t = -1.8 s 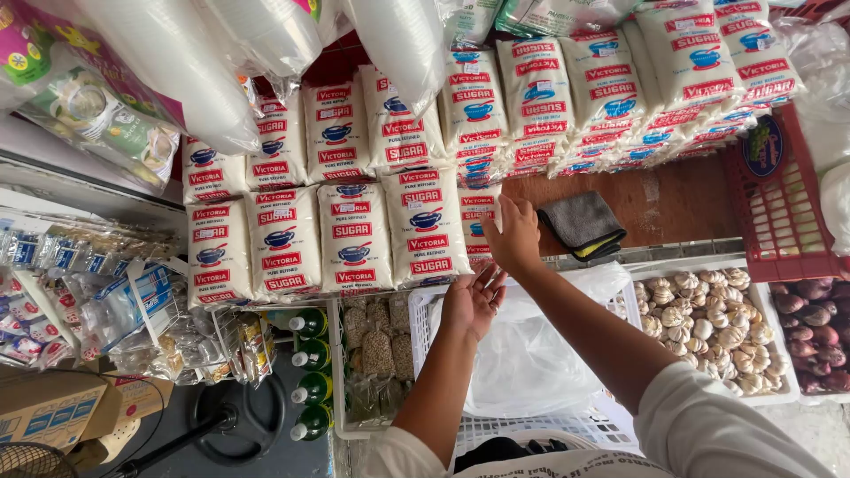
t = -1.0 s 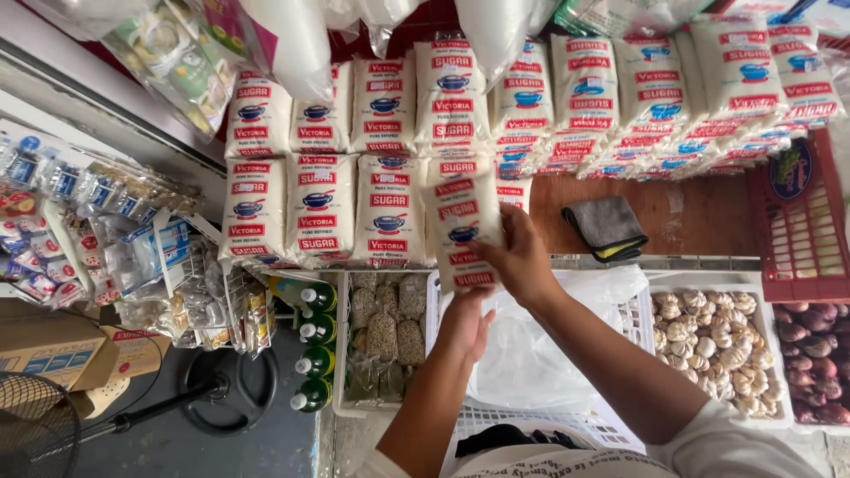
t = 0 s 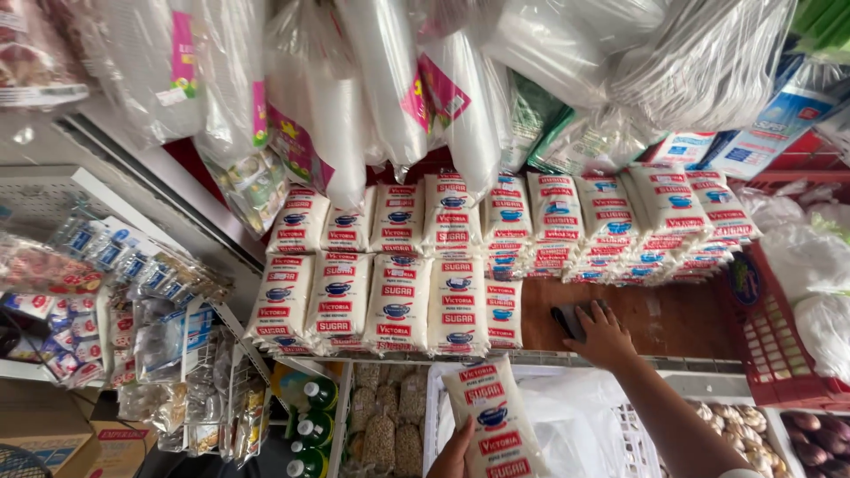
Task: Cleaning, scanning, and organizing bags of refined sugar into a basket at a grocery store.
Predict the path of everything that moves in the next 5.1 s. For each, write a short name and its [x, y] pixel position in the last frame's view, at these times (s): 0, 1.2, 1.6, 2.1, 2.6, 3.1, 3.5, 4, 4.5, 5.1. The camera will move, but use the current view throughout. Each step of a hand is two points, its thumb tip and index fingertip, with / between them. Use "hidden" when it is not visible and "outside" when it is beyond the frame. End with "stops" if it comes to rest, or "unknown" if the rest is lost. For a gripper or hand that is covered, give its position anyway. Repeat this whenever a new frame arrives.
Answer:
Victoria sugar bag: [494, 422] [523, 393] [506, 401] [536, 411] [537, 411] [521, 436] [506, 411] [484, 417] [541, 419] [532, 448]
gray and yellow cloth: [579, 320] [512, 450] [590, 426] [590, 431] [494, 449] [532, 366] [545, 318] [546, 313] [565, 322] [565, 322]
left hand: [469, 416]/[486, 405] [452, 388]/[521, 389] [480, 398]/[496, 385] [528, 416]/[490, 368] [489, 395]/[544, 391] [479, 398]/[537, 397] [462, 387]/[520, 383] [443, 396]/[496, 390] [536, 421]/[516, 386] [492, 445]/[479, 433]
right hand: [563, 342]/[579, 308] outside/[488, 443] [590, 433]/[583, 425] [558, 441]/[560, 419] outside/[478, 417] [529, 372]/[533, 352] [540, 325]/[548, 315] [542, 332]/[563, 304] [540, 421]/[540, 402] [539, 432]/[531, 445]

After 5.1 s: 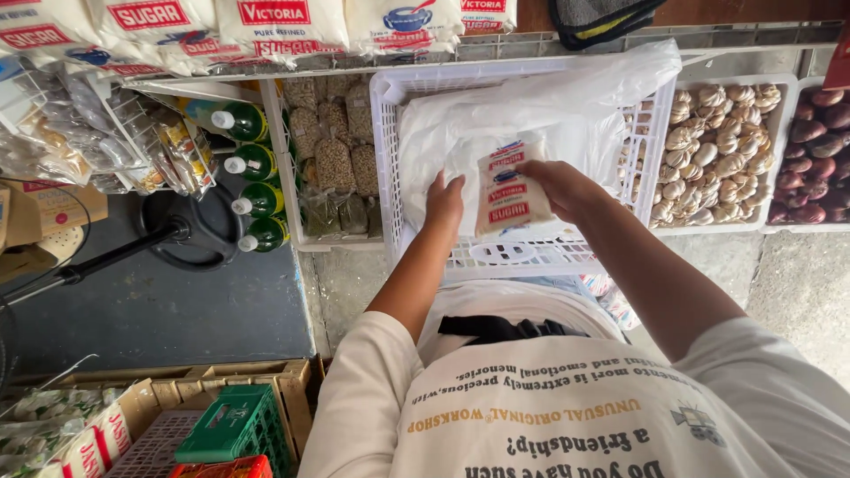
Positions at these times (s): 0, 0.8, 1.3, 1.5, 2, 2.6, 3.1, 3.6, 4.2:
Victoria sugar bag: [510, 183] [449, 178] [453, 171] [451, 165] [445, 169] [451, 215] stops
Victoria sugar bag: [405, 16] [405, 16] [405, 16] [405, 16] [405, 16] [405, 16] [405, 16] outside [459, 62]
left hand: [462, 177]/[448, 162] [424, 163]/[437, 178] [426, 164]/[435, 173] [427, 161]/[438, 174] [430, 154]/[444, 159] [438, 118]/[460, 105] [375, 29]/[373, 20] [365, 28]/[372, 23] [416, 65]/[435, 65]
right hand: [521, 164]/[508, 176] [452, 181]/[450, 163] [471, 178]/[479, 142] [489, 175]/[478, 140] [503, 131]/[524, 122] [488, 121]/[470, 108] outside outside [483, 12]/outside

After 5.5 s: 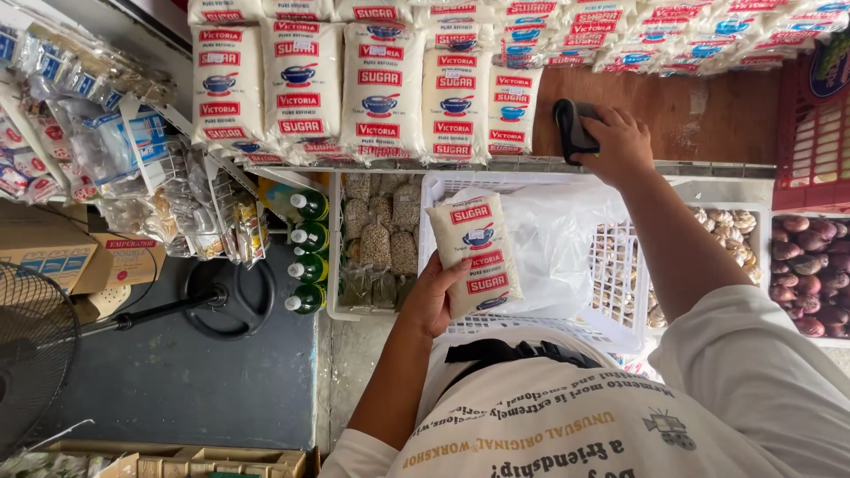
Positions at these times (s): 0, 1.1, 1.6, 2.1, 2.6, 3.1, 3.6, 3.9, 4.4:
Victoria sugar bag: [475, 254] [481, 216] [494, 228] [516, 235] [486, 235] [490, 263] [481, 240] [486, 245] [467, 257]
gray and yellow cloth: [578, 129] [487, 267] [573, 227] [566, 242] [516, 254] [486, 213] [473, 285] [498, 330] [622, 140]
left hand: [465, 262]/[465, 242] [407, 230]/[469, 209] [473, 240]/[483, 210] [511, 246]/[482, 205] [450, 226]/[490, 215] [433, 231]/[488, 211] [425, 230]/[483, 258] [425, 228]/[495, 247] [412, 236]/[483, 233]
right hand: [571, 162]/[580, 117] [505, 306]/[475, 278] [598, 224]/[576, 206] [546, 237]/[532, 230] [513, 279]/[527, 244] [494, 238]/[482, 185] [485, 332]/[449, 296] [507, 367]/[480, 345] [631, 150]/[622, 131]

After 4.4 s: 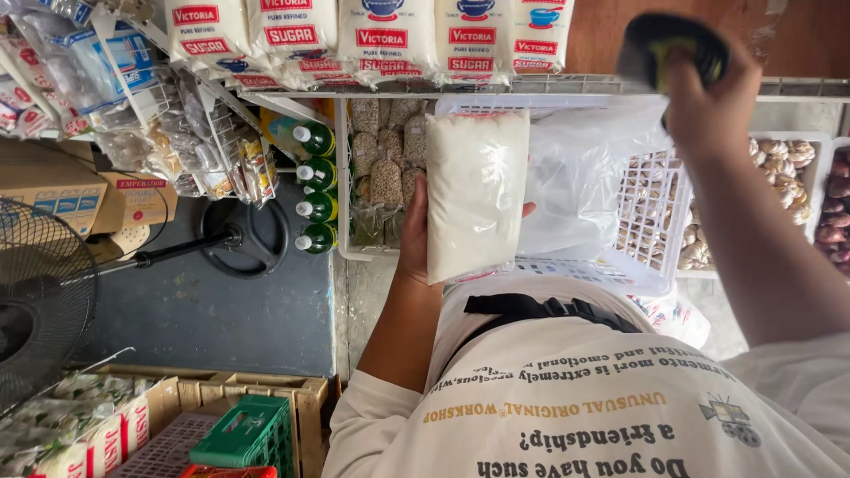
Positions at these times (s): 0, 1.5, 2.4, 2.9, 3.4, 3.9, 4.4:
Victoria sugar bag: [475, 194] [530, 195] [522, 183] [516, 185] [538, 179] stops
left hand: [414, 171]/[494, 166] [500, 198]/[501, 197] [504, 199]/[503, 200] [513, 217]/[503, 209] [493, 181]/[500, 172] [450, 102]/[459, 95] [456, 79]/[466, 80]
right hand: [680, 64]/[671, 41] [529, 194]/[522, 198] [526, 195]/[540, 182] [517, 203]/[539, 180] [615, 127]/[580, 131] [581, 31]/[549, 37] outside

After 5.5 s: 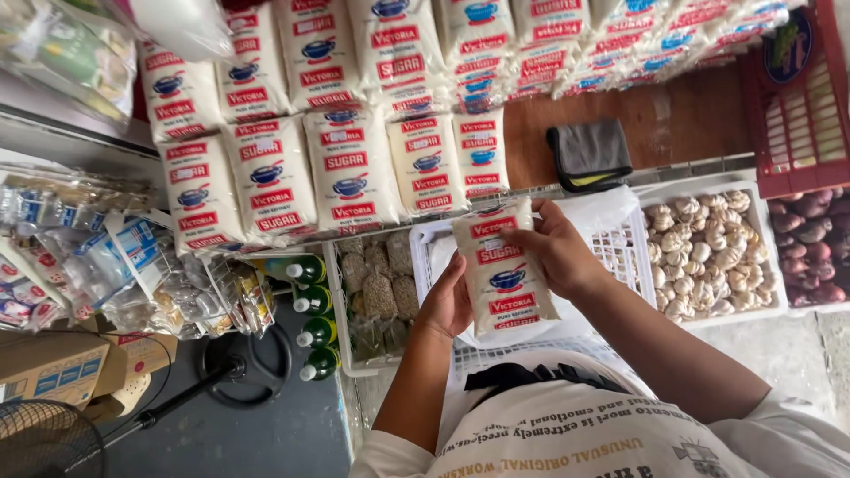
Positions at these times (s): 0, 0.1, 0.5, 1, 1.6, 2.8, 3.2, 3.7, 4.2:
Victoria sugar bag: [505, 272] [502, 267] [480, 284] [472, 289] [495, 322] [423, 286] [445, 302] [456, 318] [464, 305]
gray and yellow cloth: [590, 154] [590, 154] [571, 146] [592, 140] [453, 260] [543, 262] [539, 296] [552, 289] [446, 387]
left hand: [458, 258]/[481, 236] [470, 261]/[482, 239] [457, 284]/[465, 261] [461, 288]/[464, 265] [454, 277]/[488, 260] [394, 267]/[420, 238] [419, 275]/[442, 239] [427, 286]/[425, 248] [423, 268]/[513, 270]
right hand: [510, 228]/[512, 209] [506, 235]/[512, 213] [534, 179]/[576, 124] [593, 149]/[587, 129] [456, 280]/[447, 240] [543, 282]/[540, 250] [523, 303]/[508, 269] [526, 308]/[536, 272] [475, 402]/[415, 383]

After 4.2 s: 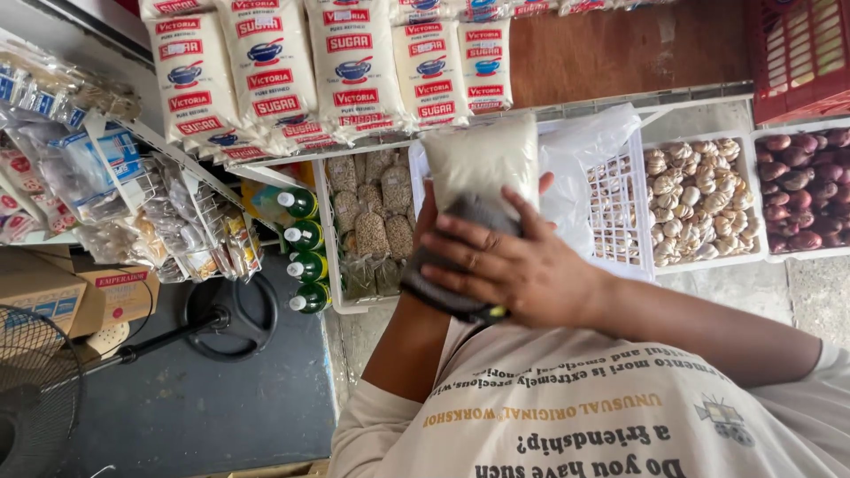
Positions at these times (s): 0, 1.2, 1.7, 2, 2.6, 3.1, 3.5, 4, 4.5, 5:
Victoria sugar bag: [504, 207] [504, 207] [504, 207] [504, 207] [504, 207] [484, 209] [486, 213] [489, 211] [499, 204] [499, 204]
Victoria sugar bag: [483, 179] [469, 236] [473, 204] [518, 197] [515, 208] [524, 213] [524, 206] [522, 205] [535, 193] [535, 193]
gray and yellow cloth: [462, 259] [606, 35] [579, 54] stops
left hand: [434, 170]/[526, 174] [407, 209]/[447, 193] [440, 199]/[470, 190] [489, 197]/[489, 185] [490, 231]/[473, 218] [498, 271]/[499, 239] [498, 274]/[499, 243] [485, 242]/[466, 200] [492, 259]/[491, 207] [417, 134]/[423, 129]
right hand: [484, 292]/[427, 267] [594, 49]/[624, 8] [507, 194]/[493, 169] [509, 212]/[506, 204] [515, 208]/[513, 215] [521, 217]/[521, 219] [530, 206]/[541, 198] [528, 215]/[543, 195] [575, 161]/[569, 164] [510, 104]/[494, 108]

